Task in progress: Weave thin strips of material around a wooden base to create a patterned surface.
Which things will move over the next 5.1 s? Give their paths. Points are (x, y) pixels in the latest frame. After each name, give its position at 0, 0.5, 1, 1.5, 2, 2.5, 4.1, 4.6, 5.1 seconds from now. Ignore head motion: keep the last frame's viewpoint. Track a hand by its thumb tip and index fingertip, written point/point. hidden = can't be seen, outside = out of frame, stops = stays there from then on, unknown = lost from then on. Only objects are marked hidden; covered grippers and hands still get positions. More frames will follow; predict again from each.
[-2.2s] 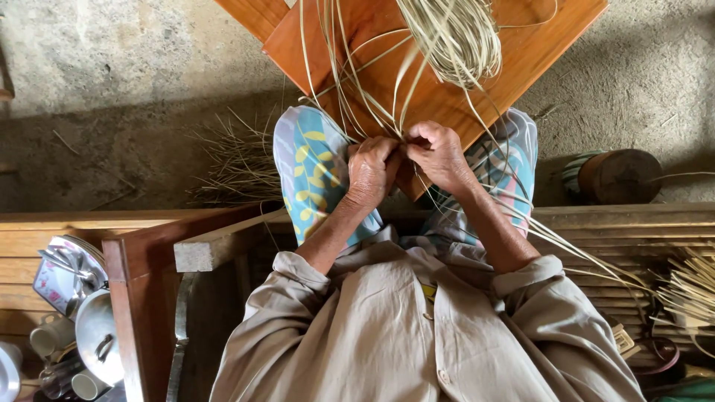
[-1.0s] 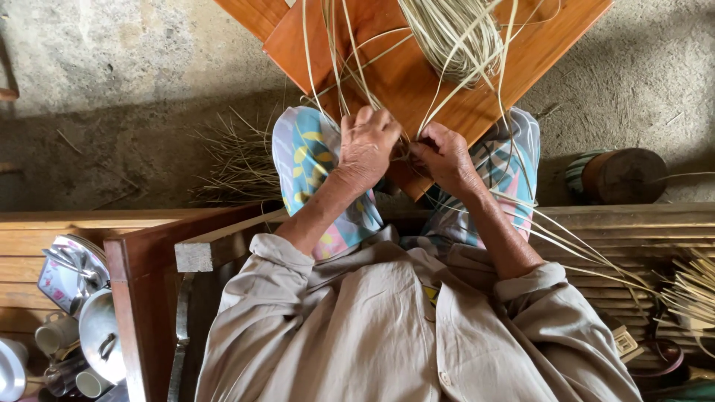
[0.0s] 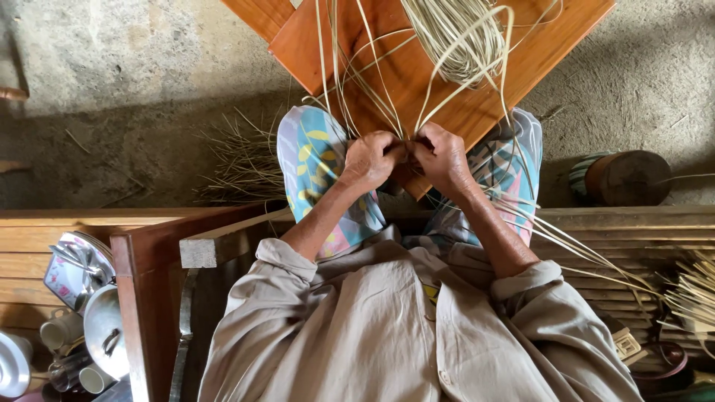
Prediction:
interwoven bunch of pale strips: (407, 144) (402, 150) (402, 145) (403, 155) (402, 153) (403, 156) (436, 183) (419, 142) (416, 143)
left hand: (401, 152)/(401, 149) (401, 157)/(399, 145) (400, 156)/(400, 147) (398, 152)/(395, 150) (397, 154)/(392, 156) (403, 152)/(399, 151) outside (404, 148)/(406, 140) (423, 139)/(403, 139)
right hand: (410, 145)/(413, 142) (405, 135)/(407, 127) (405, 138)/(405, 133) (403, 168)/(405, 164) (570, 151)/(632, 146) (410, 177)/(427, 156) (442, 193)/(452, 200) (423, 151)/(437, 166) (446, 175)/(458, 187)

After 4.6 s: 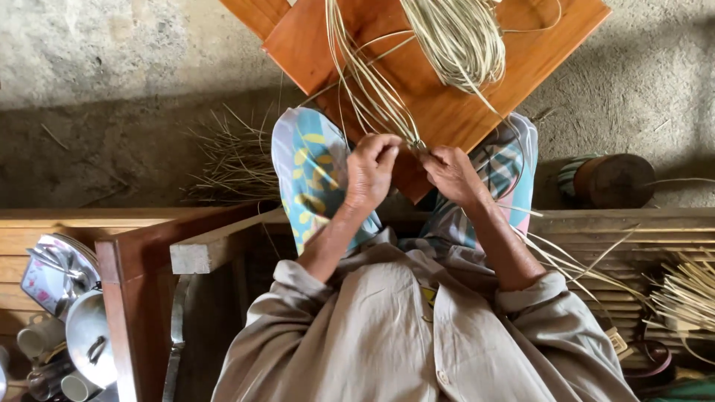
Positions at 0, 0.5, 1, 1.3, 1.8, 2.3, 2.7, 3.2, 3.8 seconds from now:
interwoven bunch of pale strips: (416, 145) (410, 145) (412, 147) (408, 141) (403, 137) (403, 153) stops
single pale weaving strip: hidden hidden hidden hidden (467, 90) (456, 113) (435, 143) (407, 133) (378, 125)
left hand: (398, 149)/(400, 141) (417, 140)/(396, 141) (415, 142)/(396, 147) (406, 129)/(395, 135) (398, 126)/(393, 132) (413, 141)/(409, 143) (439, 152)/(432, 155) (306, 117)/(298, 131) (186, 109)/(190, 110)
right hand: (417, 152)/(430, 167) (440, 175)/(452, 187) (558, 203)/(558, 209) (485, 103)/(489, 96) (470, 95)/(470, 87) (463, 150)/(467, 145) (446, 158)/(449, 157) (520, 145)/(517, 145) (582, 147)/(574, 150)

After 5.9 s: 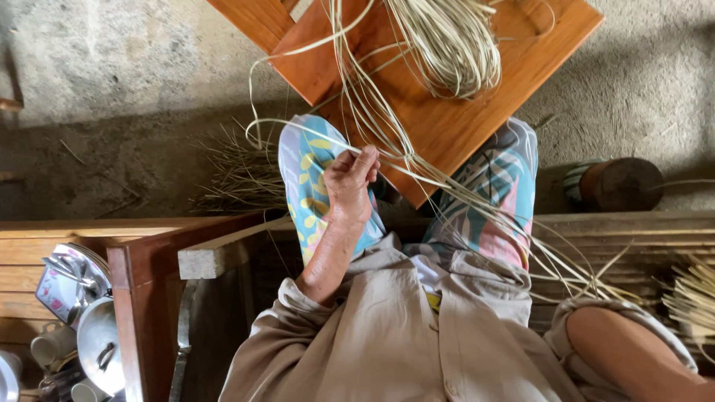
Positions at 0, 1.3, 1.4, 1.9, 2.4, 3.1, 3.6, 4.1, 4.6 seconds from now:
single pale weaving strip: (369, 155) (406, 175) (385, 161) (433, 187) (418, 139) (427, 170) (446, 187) (424, 151) (419, 193)
left hand: (372, 146)/(373, 156) (439, 192)/(432, 190) (449, 191)/(447, 184) (421, 187)/(422, 188) (362, 163)/(362, 164) (396, 173)/(389, 175) (431, 183)/(425, 186) (301, 132)/(301, 144) (442, 202)/(458, 193)
right hand: (627, 130)/(610, 120) (449, 200)/(452, 202) (450, 209)/(457, 211) (516, 209)/(507, 220) (630, 155)/(629, 157) (525, 177)/(526, 176) (483, 195)/(479, 194) (585, 171)/(584, 174) (439, 222)/(434, 210)

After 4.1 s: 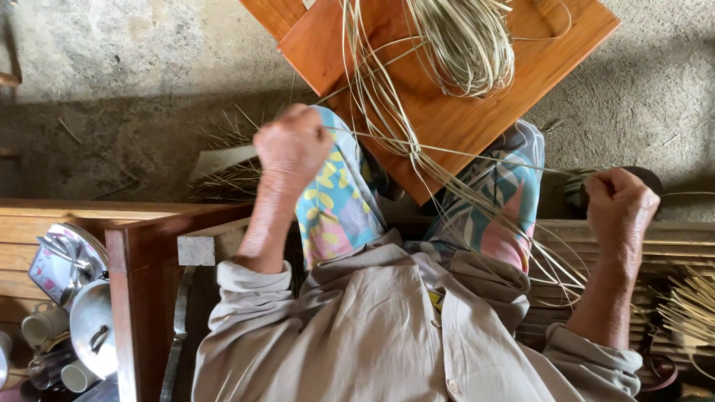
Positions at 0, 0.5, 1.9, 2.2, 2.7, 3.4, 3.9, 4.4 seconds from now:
single pale weaving strip: (436, 148) (431, 190) (439, 176) (420, 150) (443, 146) (460, 137) (461, 136) (472, 137)
left hand: (313, 123)/(313, 135) (455, 200)/(470, 192) (428, 154)/(423, 132) (413, 157)/(426, 160) (392, 145)/(390, 152) (409, 156)/(407, 154) (409, 151)/(408, 149) (414, 153)/(412, 155)
right hand: (596, 177)/(595, 180) (449, 220)/(445, 208) (480, 200)/(479, 194) (442, 171)/(442, 172) (578, 141)/(575, 144) (412, 181)/(413, 169) (413, 182)/(413, 166) (425, 169)/(433, 167)

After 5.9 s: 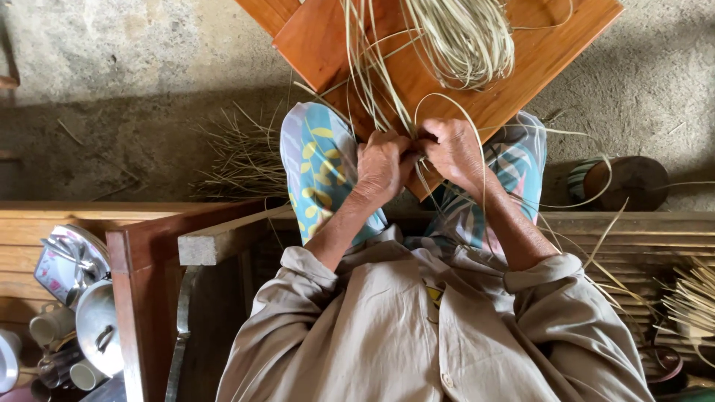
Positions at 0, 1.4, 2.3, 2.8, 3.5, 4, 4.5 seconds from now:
interwoven bunch of pale strips: (414, 145) (417, 157) (421, 162) (426, 161) (423, 165) (426, 162) (428, 161)
single pale weaving strip: (458, 108) (450, 123) hidden hidden hidden hidden hidden
left hand: (415, 159)/(410, 154) (414, 159)/(409, 159) (417, 159)/(412, 162) (423, 156)/(417, 151) (312, 25)/(305, 19) (325, 49)/(279, 3) (442, 87)/(413, 77)
right hand: (424, 142)/(420, 140) (432, 153)/(436, 146) (450, 187)/(467, 172) (417, 189)/(421, 182) (417, 196)/(424, 189) (416, 195)/(422, 170) (417, 192)/(421, 172)

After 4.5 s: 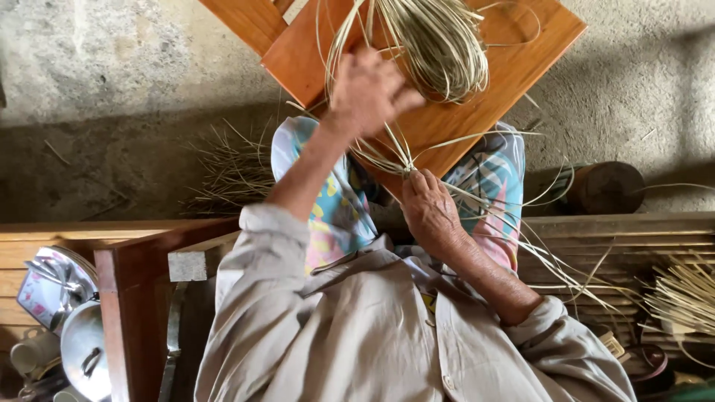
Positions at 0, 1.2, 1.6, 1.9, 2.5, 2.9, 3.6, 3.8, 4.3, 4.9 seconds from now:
interwoven bunch of pale strips: (409, 168) (401, 182) (401, 182) (401, 182) (401, 182) (401, 182) (401, 182) (401, 182) (401, 182) (396, 180)
single pale weaving strip: hidden (465, 172) (466, 177) (519, 189) (414, 126) (380, 95) (419, 188) (424, 188) (383, 147) (145, 127)
left hand: (420, 96)/(394, 87) (465, 165)/(470, 161) (462, 182)/(461, 179) (423, 175)/(418, 185) (216, 98)/(223, 118) (315, 139)/(316, 112) (414, 196)/(415, 193) (415, 197)/(414, 201) (186, 193)/(193, 182) (50, 225)/(19, 212)
right hand: (402, 198)/(404, 179) (491, 167)/(466, 162) (484, 178)/(481, 172) (591, 161)/(594, 168) (695, 161)/(693, 162) (537, 162)/(544, 159) (428, 202)/(422, 199) (438, 189)/(436, 191) (547, 138)/(536, 148) (373, 205)/(361, 173)

